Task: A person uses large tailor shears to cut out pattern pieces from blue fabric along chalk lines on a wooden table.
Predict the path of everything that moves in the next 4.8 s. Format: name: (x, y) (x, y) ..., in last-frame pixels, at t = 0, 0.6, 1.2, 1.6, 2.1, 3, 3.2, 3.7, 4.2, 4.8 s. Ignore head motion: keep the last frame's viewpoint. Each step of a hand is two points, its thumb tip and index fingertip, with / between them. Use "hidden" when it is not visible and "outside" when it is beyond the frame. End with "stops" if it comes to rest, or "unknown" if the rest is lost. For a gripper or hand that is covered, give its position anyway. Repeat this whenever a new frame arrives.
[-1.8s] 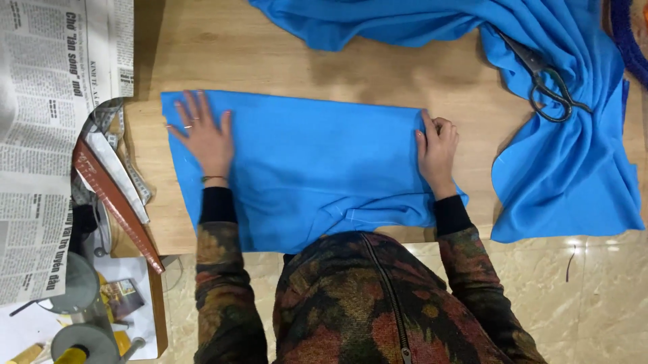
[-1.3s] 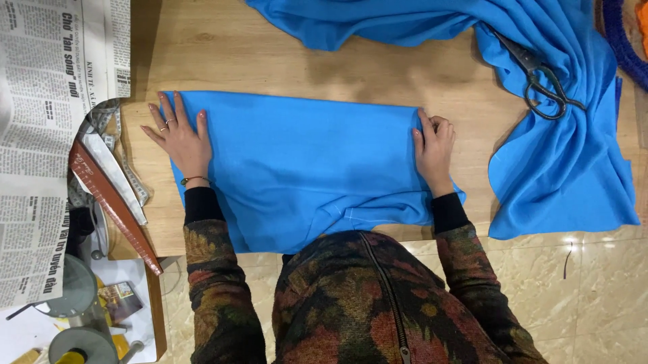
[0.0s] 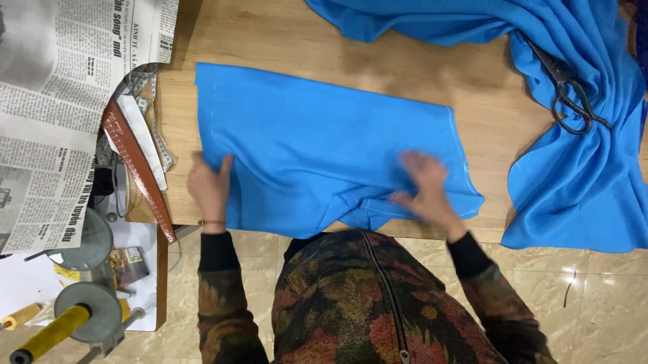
blue chalk-marked fabric pattern piece: (319, 150) (422, 116) (426, 130) (469, 67) (350, 82) (342, 91) (344, 95) (358, 119) (367, 119) (378, 123)
large black tailor shears: (563, 83) (563, 83) (563, 83) (563, 83) (563, 83) (563, 83) (591, 105) (599, 106) outside outside
left hand: (233, 158)/(206, 155) (345, 170)/(344, 163) (333, 102)/(334, 104) (277, 40)/(288, 26) (247, 116)/(240, 117) (261, 163)/(245, 154) (340, 166)/(329, 153) (428, 217)/(418, 188) (434, 217)/(429, 208) (424, 222)/(409, 209)
right hand: (384, 199)/(395, 156) (377, 192)/(385, 154) (499, 178)/(501, 182) outside (437, 151)/(435, 145) (512, 142)/(520, 134) (565, 118)/(576, 104) (572, 117)/(597, 88) outside (597, 203)/(561, 225)

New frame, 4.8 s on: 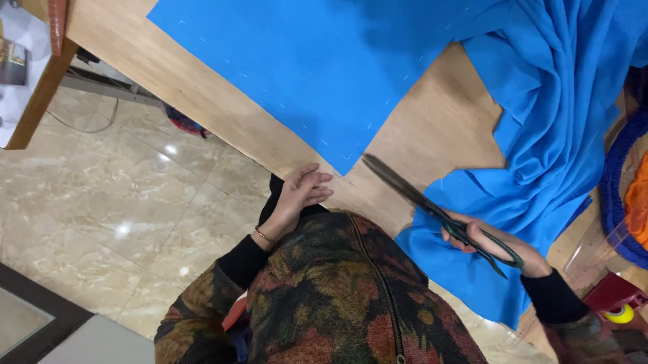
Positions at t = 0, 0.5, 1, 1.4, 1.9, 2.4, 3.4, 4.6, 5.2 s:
blue chalk-marked fabric pattern piece: (329, 45) (332, 54) (331, 57) (330, 58) (330, 58) (329, 58) (338, 54) (332, 8) (331, 5)
large black tailor shears: (446, 219) (399, 185) (406, 163) (397, 139) (391, 160) (365, 153) (324, 175) (270, 212) (294, 208)
left hand: (318, 173)/(319, 162) (334, 173)/(340, 175) (341, 170)/(342, 174) (341, 170)/(343, 173) (341, 170)/(343, 174) (341, 171)/(342, 176) (342, 172)/(343, 176) (346, 170)/(346, 170) (347, 171)/(347, 173)
right hand: (472, 226)/(437, 243) (425, 210)/(397, 194) (409, 222)/(392, 187) (402, 216)/(384, 183) (394, 210)/(381, 189) (382, 198)/(368, 181) (380, 192)/(369, 182) (375, 184)/(361, 179) (372, 177)/(361, 179)

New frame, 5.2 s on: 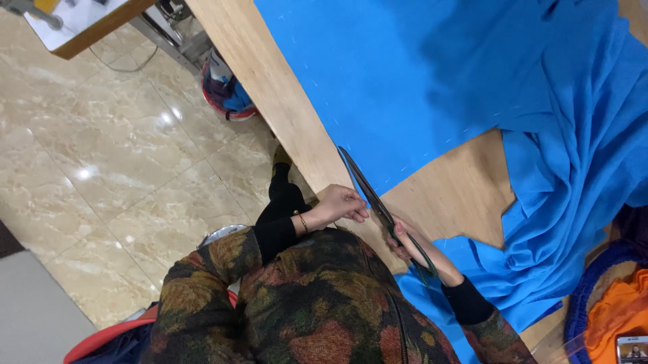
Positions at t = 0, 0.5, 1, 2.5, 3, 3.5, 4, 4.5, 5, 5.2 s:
blue chalk-marked fabric pattern piece: (415, 61) (432, 59) (429, 60) (426, 54) (426, 50) (422, 50) (421, 45) (421, 44) stops
large black tailor shears: (387, 219) (381, 210) (374, 197) (358, 169) (357, 167) (353, 163) (350, 158) (344, 145) (337, 134) (333, 127)
thin blue fabric strip: (359, 192) (358, 186) (356, 183) (352, 182) (343, 168) (338, 160) (335, 152) (329, 138) (325, 135) (323, 133)
left hand: (367, 203)/(365, 204) (367, 203)/(365, 204) (368, 203)/(364, 203) (368, 209)/(365, 208) (322, 128)/(307, 116) (318, 124)/(315, 125) (320, 128)/(317, 129) stops
right hand: (394, 217)/(377, 215) (389, 210)/(376, 206) (382, 199)/(367, 194) (365, 165)/(358, 173) (359, 164)/(357, 167) (355, 162)/(352, 162) (352, 152)/(349, 157) (346, 138)/(343, 146) (339, 128)/(338, 136) (333, 120)/(333, 133)

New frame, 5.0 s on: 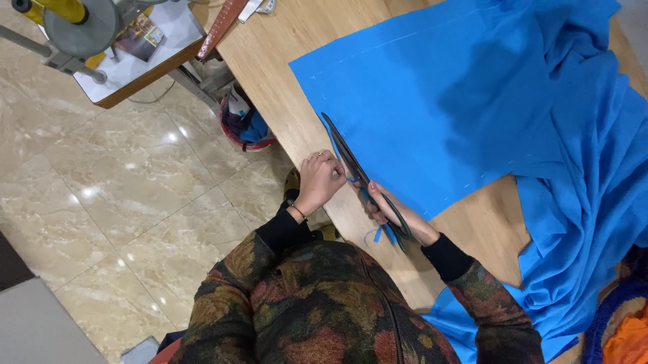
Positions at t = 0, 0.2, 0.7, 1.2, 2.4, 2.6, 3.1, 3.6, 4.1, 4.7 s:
large black tailor shears: (364, 183) (360, 176) (353, 166) (351, 164) (338, 136) (337, 135) (333, 130) (331, 126) (331, 127) (371, 196)
thin blue fabric strip: (351, 181) (349, 179) (341, 167) (339, 165) (333, 157) (332, 156) (332, 155) (332, 156) (332, 156) (267, 150)
left hand: (342, 174)/(340, 176) (342, 175)/(339, 176) (341, 176)/(338, 177) (341, 176)/(338, 177) (339, 178)/(335, 179) (339, 179)/(335, 179) (338, 178)/(334, 179) (339, 178)/(334, 179) (340, 178)/(336, 179) (255, 150)/(254, 147)
right hand: (369, 180)/(363, 182) (364, 173)/(358, 179) (357, 160)/(354, 168) (352, 154)/(349, 164) (337, 129)/(338, 142) (339, 127)/(336, 144) (332, 119)/(332, 136) (329, 116)/(329, 133) (330, 118)/(326, 138) (381, 197)/(362, 197)

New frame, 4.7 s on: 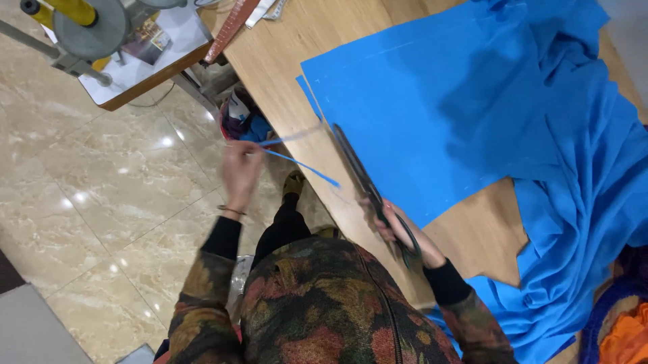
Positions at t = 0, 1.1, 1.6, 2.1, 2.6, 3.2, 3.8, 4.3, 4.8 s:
blue chalk-marked fabric pattern piece: (446, 106) (446, 106) (435, 102) (430, 103) (386, 78) (357, 54) (353, 55) (373, 101) (381, 101)
large black tailor shears: (375, 198) (427, 265) (420, 259) (417, 254) (413, 242) (407, 236) (398, 232) (396, 269) (383, 257)
left hand: (261, 152)/(260, 149) (238, 143)/(220, 136) (357, 75)/(366, 57) (340, 64)/(341, 56) (292, 66)/(286, 65) (396, 47)/(395, 22) (345, 157)/(352, 155) (403, 232)/(412, 224) (411, 217)/(414, 217)
right hand: (385, 199)/(366, 200) (442, 269)/(399, 260) (403, 247)/(407, 251) (402, 245)/(402, 248) (400, 236)/(397, 237) (395, 232)/(390, 233) (389, 227)/(383, 228) (397, 270)/(378, 261) (391, 269)/(373, 246)

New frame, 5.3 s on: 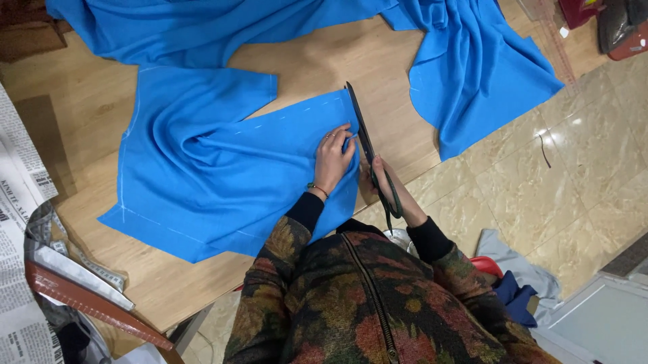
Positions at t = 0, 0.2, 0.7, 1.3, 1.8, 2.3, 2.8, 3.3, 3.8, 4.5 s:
blue chalk-marked fabric pattern piece: (228, 164) (227, 164) (227, 163) (243, 176) (215, 206) (227, 202) (231, 212) (237, 223) stops
large black tailor shears: (372, 162) (370, 161) (370, 159) (382, 162) (371, 169) (383, 163) (402, 131) (393, 130) (372, 136) (365, 139)
left hand: (351, 138)/(351, 137) (351, 137)/(351, 135) (351, 137)/(352, 135) (212, 105)/(190, 88) (154, 196)/(112, 212) (218, 161)/(187, 159) (368, 177)/(345, 155) (342, 149)/(339, 148) (341, 154)/(342, 155) (341, 152)/(342, 156)
right hand: (371, 153)/(359, 173) (370, 155)/(360, 171) (376, 151)/(358, 163) (389, 162)/(371, 169) (377, 173)/(368, 179) (396, 163)/(380, 173) (411, 123)/(398, 147) (401, 120)/(394, 148) (379, 132)/(367, 147) (364, 146)/(350, 143)

